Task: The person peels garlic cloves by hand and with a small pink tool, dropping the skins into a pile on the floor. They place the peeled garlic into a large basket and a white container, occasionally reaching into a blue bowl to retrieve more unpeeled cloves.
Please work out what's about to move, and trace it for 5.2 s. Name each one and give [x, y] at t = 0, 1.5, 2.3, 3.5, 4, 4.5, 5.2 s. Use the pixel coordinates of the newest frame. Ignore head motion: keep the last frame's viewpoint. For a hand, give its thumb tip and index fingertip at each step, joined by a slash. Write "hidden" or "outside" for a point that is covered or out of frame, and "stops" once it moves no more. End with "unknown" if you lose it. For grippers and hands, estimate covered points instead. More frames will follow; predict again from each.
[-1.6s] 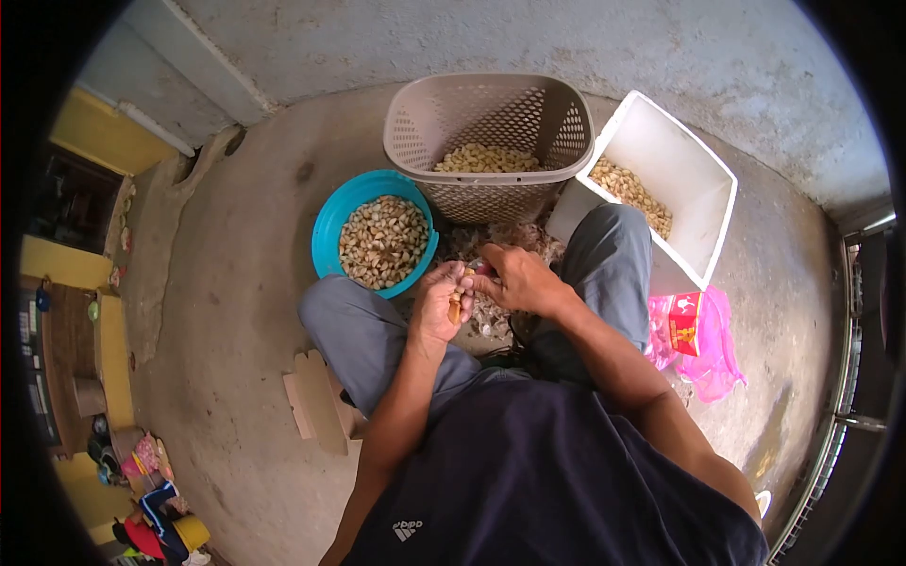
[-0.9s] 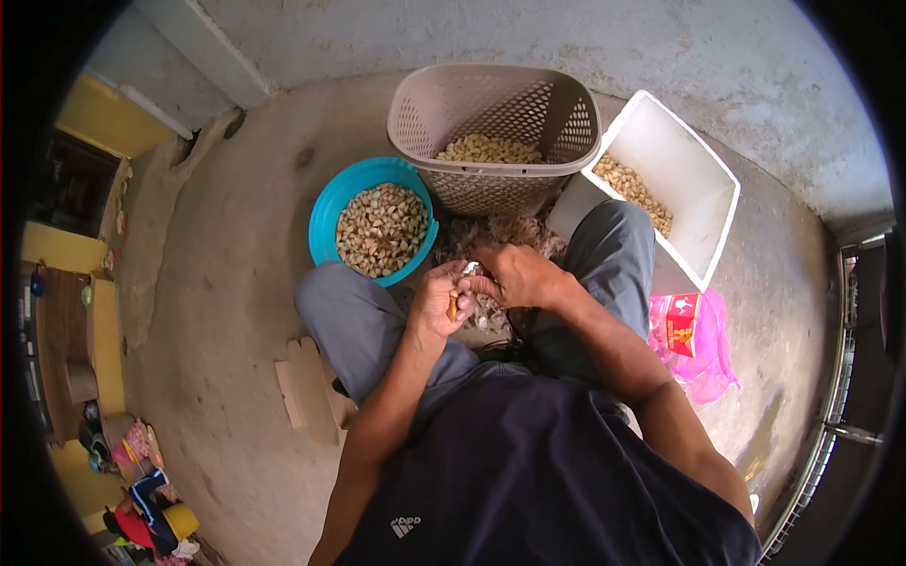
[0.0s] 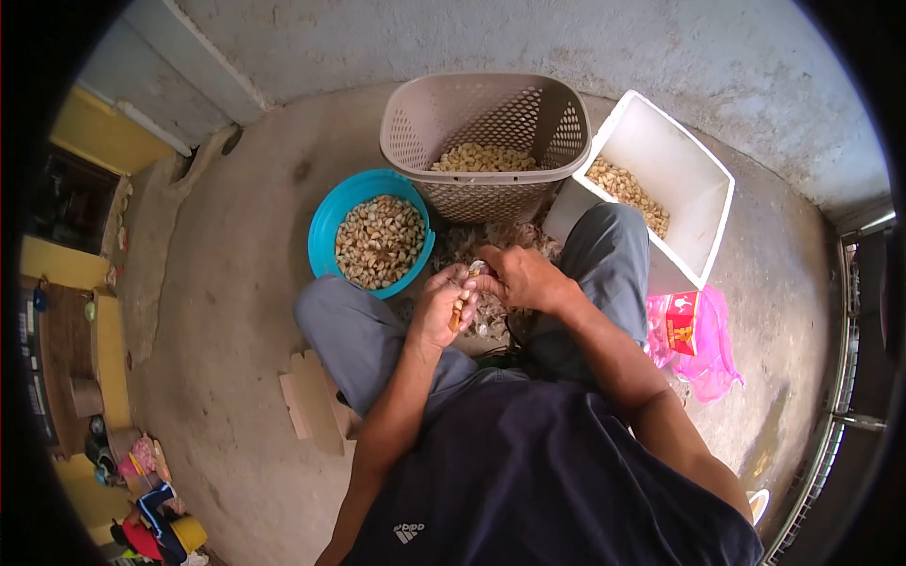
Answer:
pink utility knife: hidden [488, 278] hidden [519, 257] [505, 268] [502, 276] [501, 282]
garlic clove: [477, 267] [477, 278] [452, 260] [488, 245] [469, 261] stops
left hand: [461, 270]/[468, 279] [465, 276]/[478, 275] [438, 258]/[448, 257] [471, 267]/[475, 267] [461, 269]/[467, 269] [459, 269]/[464, 265] [462, 272]/[467, 275]
right hand: [470, 284]/[492, 267] [474, 297]/[483, 282] [474, 273]/[490, 266] [488, 245]/[491, 242] [474, 265]/[482, 263] [478, 266]/[475, 260] [473, 273]/[469, 270]

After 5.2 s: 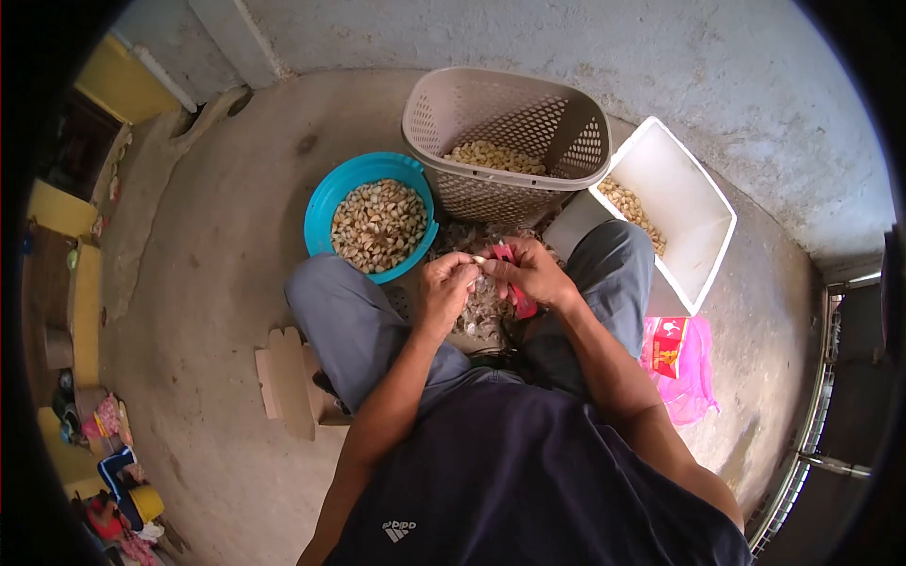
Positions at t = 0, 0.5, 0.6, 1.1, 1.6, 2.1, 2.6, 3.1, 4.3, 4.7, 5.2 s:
pink utility knife: [514, 282] [517, 281] [517, 282] [512, 280] [513, 283] [511, 280] [497, 259] [496, 258] [500, 279] [498, 288] [495, 287]

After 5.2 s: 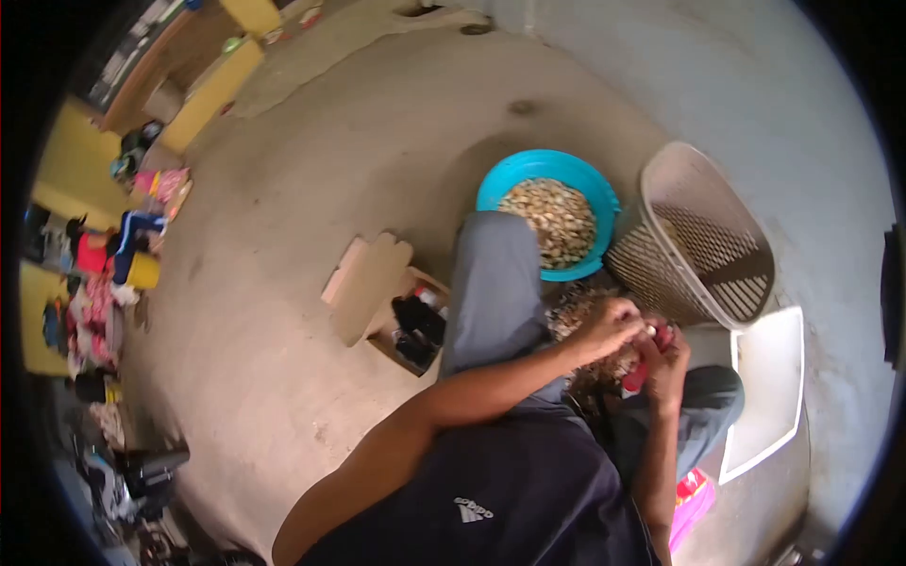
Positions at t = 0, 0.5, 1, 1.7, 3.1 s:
right hand: [643, 331]/[645, 326] [654, 331]/[649, 326] [666, 329]/[661, 325] [653, 335]/[652, 331] [651, 330]/[647, 327]

